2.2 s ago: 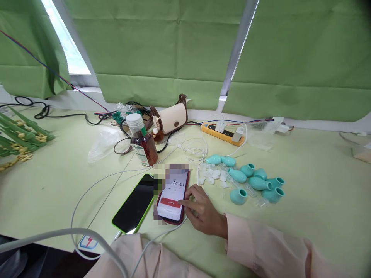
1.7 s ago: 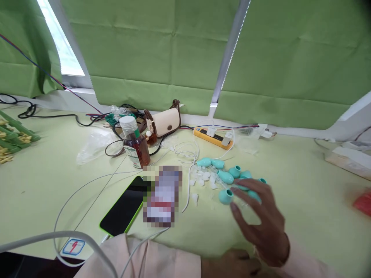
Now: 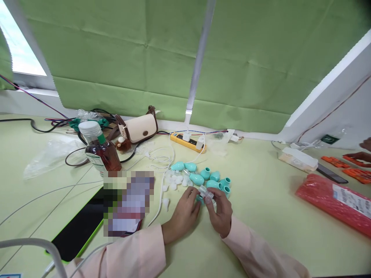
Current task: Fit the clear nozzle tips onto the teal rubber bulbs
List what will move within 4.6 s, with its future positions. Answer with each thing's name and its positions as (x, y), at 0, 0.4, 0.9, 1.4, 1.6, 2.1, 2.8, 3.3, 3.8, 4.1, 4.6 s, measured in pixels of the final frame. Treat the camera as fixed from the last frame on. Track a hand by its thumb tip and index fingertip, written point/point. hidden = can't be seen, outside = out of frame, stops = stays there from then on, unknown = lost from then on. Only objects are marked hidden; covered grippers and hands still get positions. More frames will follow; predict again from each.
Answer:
clear plastic nozzle tube: (205, 192) (204, 190) (203, 198) (196, 224) (197, 220) (202, 221) (200, 221) (199, 219) stops
small white valve plug: hidden hidden hidden hidden hidden (193, 209) (198, 220) (197, 220) stops
left hand: (198, 201)/(204, 198) (190, 195)/(196, 189) (180, 200)/(184, 200) (183, 198)/(184, 204) (186, 199)/(188, 204) (193, 211)/(196, 209) (198, 227)/(205, 226) (198, 226)/(202, 221) (194, 223)/(199, 220) (193, 221)/(200, 219) (193, 219)/(198, 221)
right hand: (207, 199)/(206, 192) (205, 195)/(204, 188) (204, 205)/(205, 198) (201, 227)/(197, 220) (202, 223)/(195, 218) (203, 221)/(199, 216) (200, 220)/(198, 218) (201, 216)/(198, 218) (201, 217)/(198, 216) (203, 215)/(203, 217) (201, 214)/(203, 218)

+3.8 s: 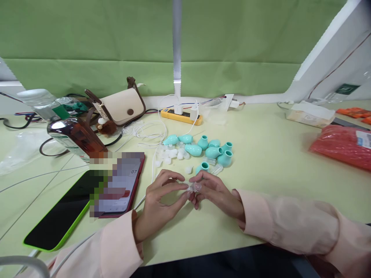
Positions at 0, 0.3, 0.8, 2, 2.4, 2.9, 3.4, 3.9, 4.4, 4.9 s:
teal rubber bulb: (202, 168) (202, 168) (202, 168) (202, 168) (202, 168) (202, 168) (202, 172) (201, 188) (208, 187) (208, 192)
clear plastic nozzle tube: (194, 188) (194, 186) (193, 186) (191, 191) (190, 191) (186, 187) (178, 176) (177, 176) (185, 183) (186, 189)
small white valve plug: (191, 188) (191, 186) (189, 187) (190, 191) (189, 194) (189, 188) hidden hidden hidden (182, 184)
left hand: (188, 192)/(193, 188) (186, 190)/(193, 187) (185, 189)/(191, 189) (191, 191)/(193, 190) (190, 188)/(196, 188) (186, 186)/(188, 185) (180, 177)/(178, 170) (180, 180)/(173, 172) (184, 183)/(183, 179) (186, 187)/(184, 184)
right hand: (195, 185)/(193, 185) (196, 182)/(198, 185) (195, 181)/(199, 187) (194, 185)/(197, 190) (195, 187)/(198, 190) (202, 202)/(203, 187) (201, 176)/(199, 156) (200, 192)/(197, 181) (204, 193)/(199, 181) (202, 198)/(197, 186)

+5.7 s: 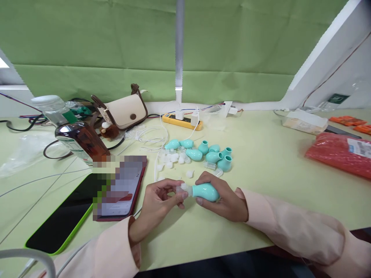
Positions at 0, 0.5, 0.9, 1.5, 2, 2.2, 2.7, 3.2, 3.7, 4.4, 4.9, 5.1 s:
teal rubber bulb: (206, 192) (205, 191) (205, 191) (209, 195) (210, 199) (210, 199) (208, 200) (187, 198) (173, 199) stops
clear plastic nozzle tube: (185, 192) (185, 191) (185, 191) (189, 196) (189, 200) (189, 199) (187, 199) (182, 185) (178, 178) stops
small white valve plug: (184, 186) (184, 186) (185, 188) (188, 199) (189, 202) (188, 200) (188, 197) (187, 187) (180, 183) (177, 183) (178, 185) (179, 185)
left hand: (189, 194)/(185, 186) (188, 194)/(185, 184) (187, 197)/(186, 187) (189, 204)/(190, 194) (192, 207)/(192, 198) (191, 207)/(190, 198) (194, 203)/(192, 195) (188, 191)/(186, 184) (178, 179)/(184, 180) (183, 185)/(179, 177) (185, 187)/(180, 179) (186, 188)/(180, 179)
right hand: (199, 199)/(197, 187) (196, 199)/(197, 186) (197, 200)/(197, 189) (196, 202)/(200, 198) (198, 212)/(198, 202) (198, 214)/(196, 200) (197, 215)/(193, 195) (200, 204)/(192, 176) (213, 179)/(202, 172) (201, 177)/(192, 163) (199, 180)/(188, 171) (197, 180)/(190, 172)

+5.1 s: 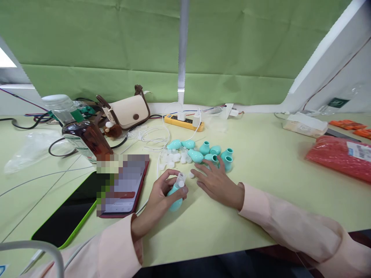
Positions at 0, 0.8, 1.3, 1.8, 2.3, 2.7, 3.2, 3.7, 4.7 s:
teal rubber bulb: (210, 158) (209, 160) (205, 166) stops
clear plastic nozzle tube: (181, 179) (183, 182) (185, 184) (188, 191) (189, 192) (189, 193) (189, 195) (189, 198) (190, 202)
translucent white nozzle tip: (192, 175) (194, 178) (198, 173) (198, 187) (197, 187) (196, 188) (197, 191) (196, 194) (198, 196)
small white valve plug: (181, 184) (184, 185) (186, 186) (187, 194) (188, 195) (188, 196) (189, 198) (189, 200) (189, 203)
left hand: (188, 187)/(182, 178) (190, 194)/(186, 182) (190, 192)/(190, 185) (188, 199)/(193, 190) (189, 200)/(193, 193) (193, 199)/(194, 191) (195, 200)/(197, 193) (196, 202)/(199, 194) (198, 207)/(202, 204)
right hand: (199, 180)/(192, 172) (202, 179)/(193, 178) (204, 178)/(195, 171) (203, 186)/(195, 183) (201, 185)/(194, 183) (202, 188)/(195, 185) (201, 195)/(194, 189) (201, 197)/(194, 193) (201, 200)/(198, 196)

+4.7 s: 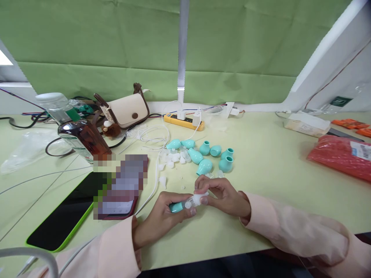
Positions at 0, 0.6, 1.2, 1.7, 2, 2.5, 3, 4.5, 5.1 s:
teal rubber bulb: (177, 207) (178, 208) (179, 208) (195, 201) (239, 179) (249, 156) (241, 155) stops
clear plastic nozzle tube: (190, 203) (190, 204) (191, 202) (208, 190) (247, 167) (254, 145) (245, 145) stops
translucent white nozzle tip: (197, 199) (196, 200) (198, 197) (216, 185) (253, 161) (257, 140) (247, 141) stops
clear plastic nozzle tube: hidden hidden hidden hidden (208, 179) (208, 179) (208, 179) (206, 181) (200, 193)
small white valve plug: (188, 205) (189, 206) (192, 204) (210, 193) hidden hidden hidden hidden hidden
left hand: (197, 209)/(201, 206) (198, 209)/(200, 208) (197, 210)/(197, 200) (197, 213)/(195, 190) (195, 206)/(195, 192) (193, 200)/(196, 197) (191, 200)/(197, 199) (182, 191)/(186, 189) (182, 187)/(184, 188)
right hand: (201, 202)/(197, 198) (199, 204)/(195, 200) (201, 198)/(198, 192) (218, 180)/(217, 181) (249, 148)/(256, 160) (258, 129)/(260, 137) (247, 134)/(248, 139) (213, 179)/(207, 180) (203, 199)/(196, 192)

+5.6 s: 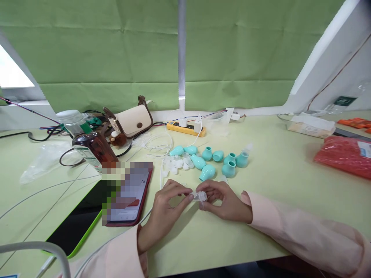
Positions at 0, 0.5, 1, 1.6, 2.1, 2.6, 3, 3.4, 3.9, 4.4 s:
teal rubber bulb: (208, 172) (208, 172) (208, 172) (208, 172) (208, 172) (208, 172) (208, 172) (208, 172) (206, 173) (203, 185)
clear plastic nozzle tube: (200, 196) (199, 199) (199, 200) (197, 202) (196, 204) (197, 199) (197, 203) (191, 193) (186, 187) (185, 186)
left hand: (192, 196)/(195, 195) (193, 199)/(201, 194) (192, 200)/(200, 194) (197, 208)/(202, 196) (196, 209)/(202, 199) (194, 208)/(197, 190) (198, 208)/(197, 199) (192, 197)/(190, 191) (187, 187)/(189, 181) (189, 186)/(187, 183)
right hand: (201, 205)/(197, 196) (200, 208)/(198, 198) (199, 208)/(197, 197) (199, 212)/(196, 199) (199, 212)/(192, 201) (200, 206)/(196, 198) (201, 208)/(195, 202) (207, 199)/(197, 180) (212, 182)/(200, 173) (203, 191)/(198, 179)

